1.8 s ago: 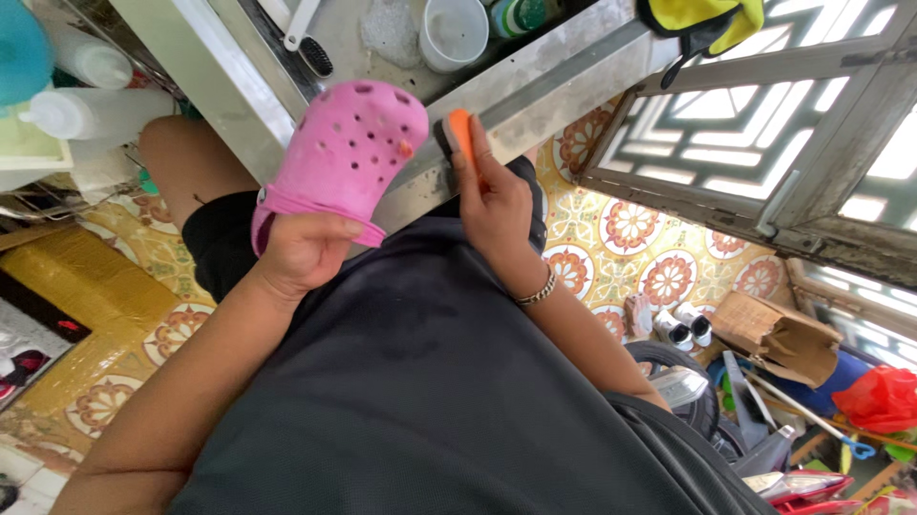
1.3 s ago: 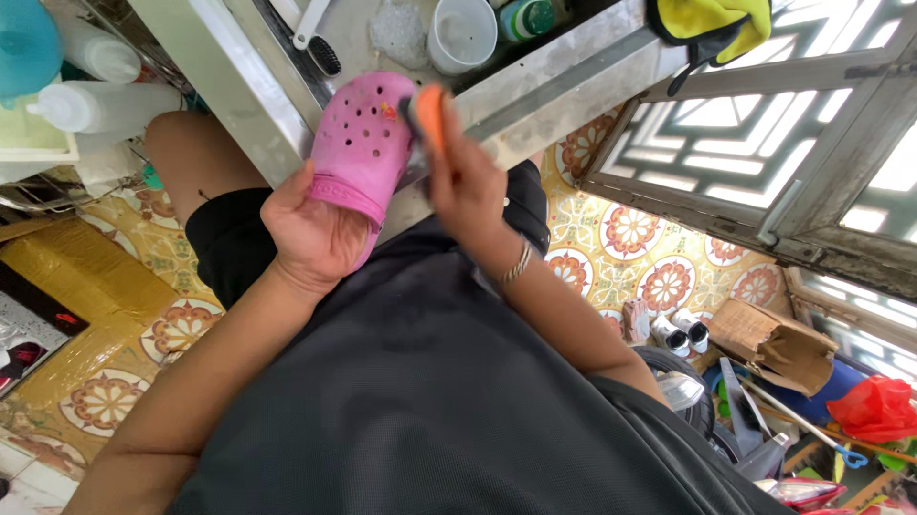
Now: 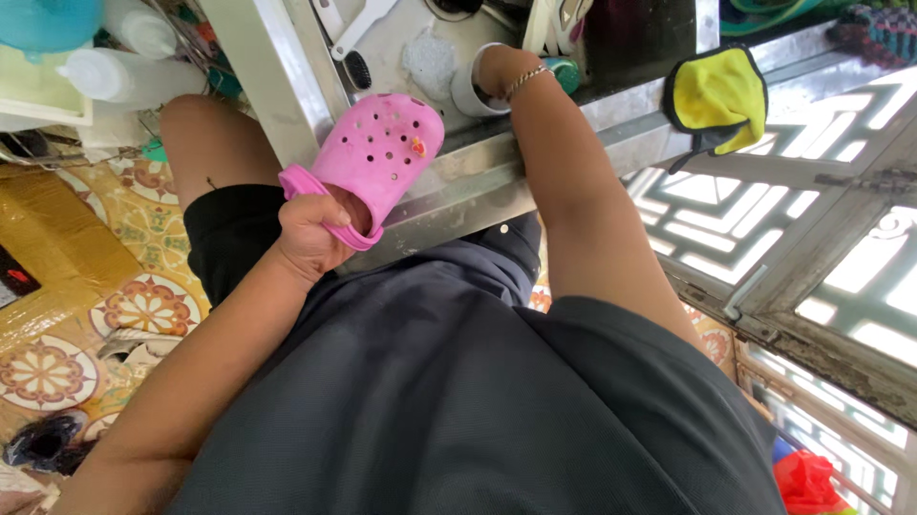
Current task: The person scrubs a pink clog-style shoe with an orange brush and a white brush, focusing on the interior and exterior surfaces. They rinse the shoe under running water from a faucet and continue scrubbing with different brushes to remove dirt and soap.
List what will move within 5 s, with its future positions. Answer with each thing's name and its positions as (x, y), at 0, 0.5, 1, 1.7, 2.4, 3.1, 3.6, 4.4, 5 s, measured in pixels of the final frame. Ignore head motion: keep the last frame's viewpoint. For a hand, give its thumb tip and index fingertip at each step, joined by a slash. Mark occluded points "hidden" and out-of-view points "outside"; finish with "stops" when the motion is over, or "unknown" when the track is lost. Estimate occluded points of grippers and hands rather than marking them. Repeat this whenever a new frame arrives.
pink clog shoe: (370, 163) (375, 162) (404, 154) (418, 151) (410, 165) (410, 147) (391, 139) (395, 150) (393, 139)
orange scrub brush: hidden (464, 136) (444, 165) (401, 197) (469, 152) (419, 166) (386, 200) (446, 173) (406, 213)
left hand: (342, 214)/(380, 151) (350, 213)/(398, 137) (379, 192)/(367, 202) (356, 151)/(417, 134) (302, 109)/(428, 108) (401, 161)/(405, 154) (403, 225)/(395, 190) (420, 224)/(406, 168) (410, 218)/(402, 170)
right hand: (486, 92)/(493, 94) (482, 183)/(488, 123) (441, 183)/(454, 132) (418, 219)/(419, 179) (462, 168)/(482, 123) (413, 182)/(430, 137) (400, 227)/(396, 178) (441, 190)/(453, 144) (404, 233)/(409, 185)

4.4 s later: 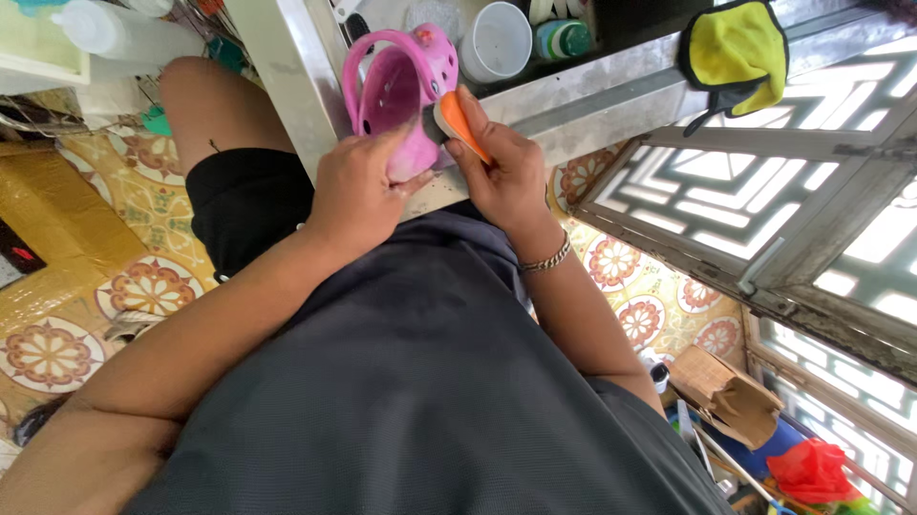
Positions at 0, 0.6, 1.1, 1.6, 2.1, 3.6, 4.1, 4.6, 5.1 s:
pink clog shoe: (404, 97) (402, 84) (401, 92) (461, 128) (496, 107) (491, 138) (482, 120) (478, 116) (467, 115)
orange scrub brush: (456, 123) (416, 158) (458, 136) (551, 123) (599, 107) (565, 118) (564, 100) (518, 119) (494, 106)
left hand: (429, 177)/(416, 117) (419, 170)/(412, 117) (425, 171)/(422, 120) (500, 168)/(477, 116) (545, 167)/(534, 138) (496, 180)/(514, 123) (485, 161)/(496, 108) (492, 156)/(493, 104) (494, 152)/(489, 105)
right hand: (450, 141)/(463, 92) (415, 183)/(420, 126) (459, 156)/(474, 103) (600, 124)/(563, 127) (648, 48)/(644, 72) (598, 91)/(597, 113) (600, 77)/(588, 104) (555, 104)/(548, 116) (537, 94)/(532, 114)

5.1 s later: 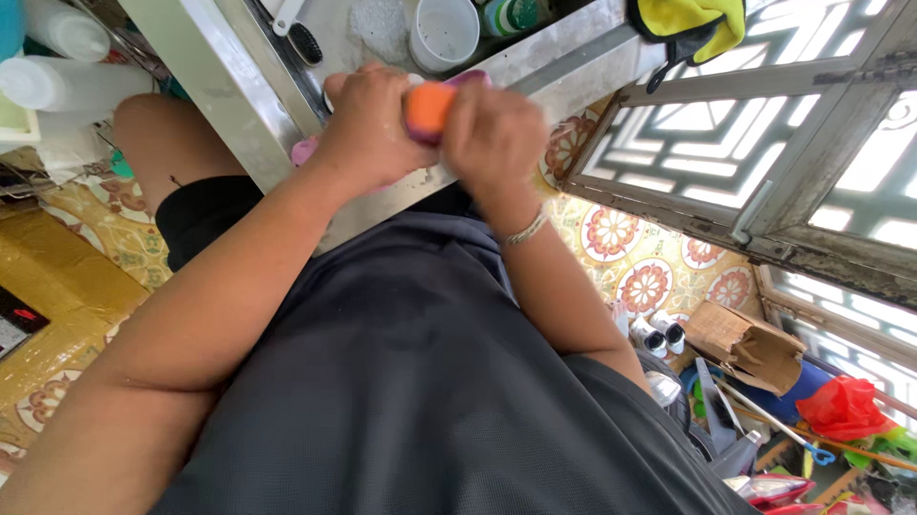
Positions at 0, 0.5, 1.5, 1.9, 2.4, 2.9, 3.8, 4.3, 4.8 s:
pink clog shoe: (407, 122) (415, 121) (383, 134) (339, 129) (337, 130) (324, 103) (298, 105) (296, 119) (308, 130)
orange scrub brush: (430, 109) (468, 108) (439, 106) (472, 88) (488, 115) (379, 141) (413, 119) (330, 157) (348, 141)
left hand: (441, 154)/(427, 108) (444, 157)/(427, 99) (414, 179)/(384, 100) (329, 117)/(330, 85) (294, 109)/(332, 103) (263, 123)/(339, 85) (357, 134)/(323, 107) (334, 161)/(339, 136) (347, 167)/(344, 157)
right hand: (469, 89)/(471, 109) (501, 83)/(496, 102) (466, 79)/(469, 101) (496, 70)/(492, 98) (424, 145)/(440, 108) (376, 162)/(388, 118) (408, 135)/(421, 74) (354, 159)/(327, 105) (356, 152)/(342, 97)

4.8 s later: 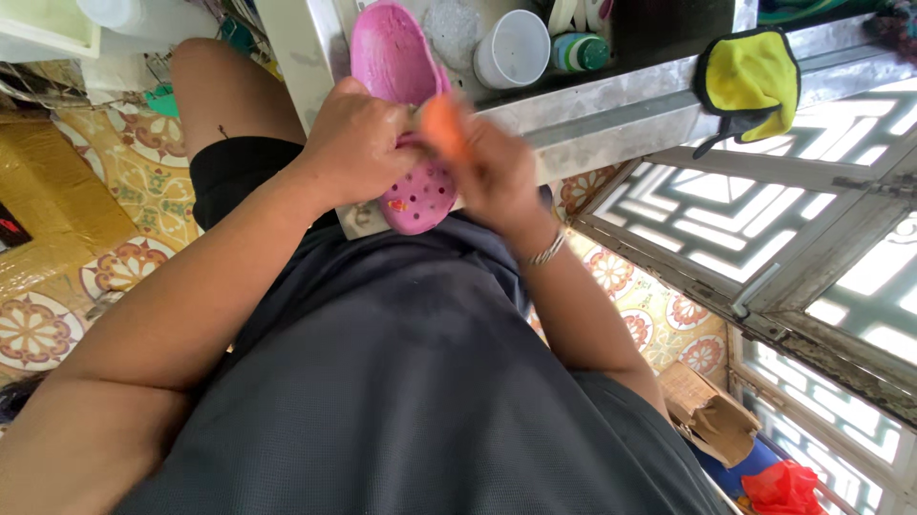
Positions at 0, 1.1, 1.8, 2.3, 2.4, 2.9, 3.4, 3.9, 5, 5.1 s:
pink clog shoe: (404, 107) (410, 121) (412, 123) (415, 114) (418, 116) (425, 114) (418, 96) (387, 96) (407, 116) (412, 108)
orange scrub brush: (444, 129) (476, 91) (470, 112) (471, 115) (463, 124) (482, 105) (432, 145) (469, 126) (480, 108) (428, 155)
left hand: (430, 152)/(427, 141) (432, 152)/(421, 144) (440, 154)/(431, 142) (410, 157)/(419, 123) (431, 157)/(425, 131) (440, 153)/(436, 130) (428, 152)/(431, 135) (423, 167)/(389, 116) (411, 164)/(401, 165) (408, 164)/(395, 176)
right hand: (446, 141)/(456, 86) (460, 115)/(472, 60) (458, 139)/(468, 83) (463, 133)/(476, 77) (457, 141)/(465, 87) (465, 131)/(476, 76) (446, 164)/(447, 114) (458, 137)/(486, 86) (465, 136)/(482, 78) (440, 162)/(452, 106)

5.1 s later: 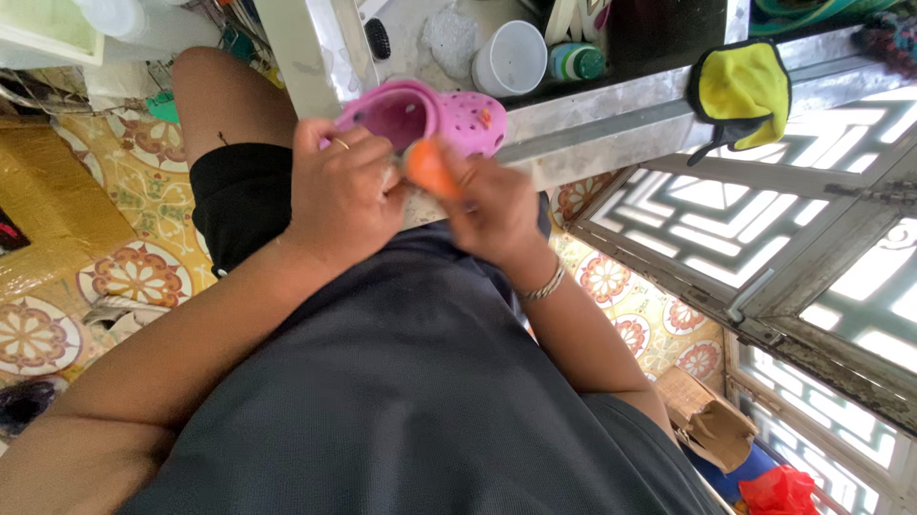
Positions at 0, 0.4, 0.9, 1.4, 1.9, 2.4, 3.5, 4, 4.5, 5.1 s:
pink clog shoe: (415, 123) (409, 126) (404, 121) (398, 109) (416, 120) (422, 114) outside outside outside outside
orange scrub brush: (431, 169) (442, 161) (468, 111) (445, 109) (534, 91) (539, 16) hidden hidden hidden hidden
black long-handled brush: hidden hidden hidden hidden hidden hidden outside outside (515, 75) (522, 96)
left hand: (411, 178)/(398, 189) (408, 183)/(400, 179) (408, 172)/(395, 173) (389, 163)/(381, 174) (408, 176)/(407, 174) (363, 71)/(448, 113) outside outside outside outside
right hand: (442, 176)/(455, 122) (444, 176)/(450, 123) (464, 132)/(478, 82) (446, 131)/(457, 74) (487, 98)/(493, 102) (486, 37)/(486, 49) outside outside (533, 83)/(537, 76) (538, 153)/(546, 124)

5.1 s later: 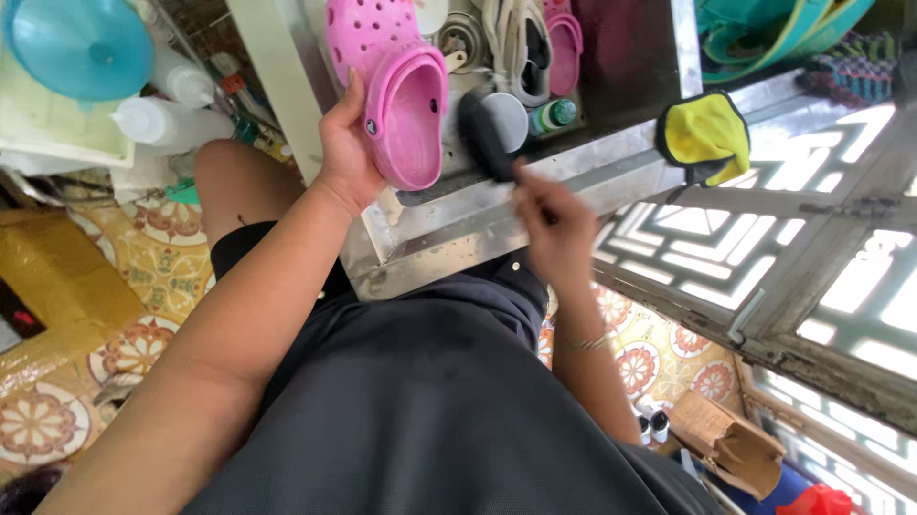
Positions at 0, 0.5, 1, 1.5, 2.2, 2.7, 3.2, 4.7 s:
pink clog shoe: (393, 79) (411, 93) (417, 99) (467, 127) (457, 120) (436, 96) (443, 102) (431, 100)
black long-handled brush: (494, 147) (429, 154) (444, 156) (485, 145) (469, 148) (446, 166) (450, 172) (515, 118)
left hand: (348, 68)/(403, 64) (369, 94)/(428, 87) (367, 79)/(437, 79) (418, 93)/(486, 105) (408, 78)/(477, 99) (392, 60)/(432, 50) (397, 73)/(434, 58) (375, 39)/(431, 55)
right hand: (515, 195)/(518, 169) (435, 195)/(438, 170) (463, 197)/(463, 169) (484, 168)/(492, 137) (472, 174)/(478, 154) (469, 211)/(465, 189) (473, 209)/(470, 185) (472, 121)/(503, 112)

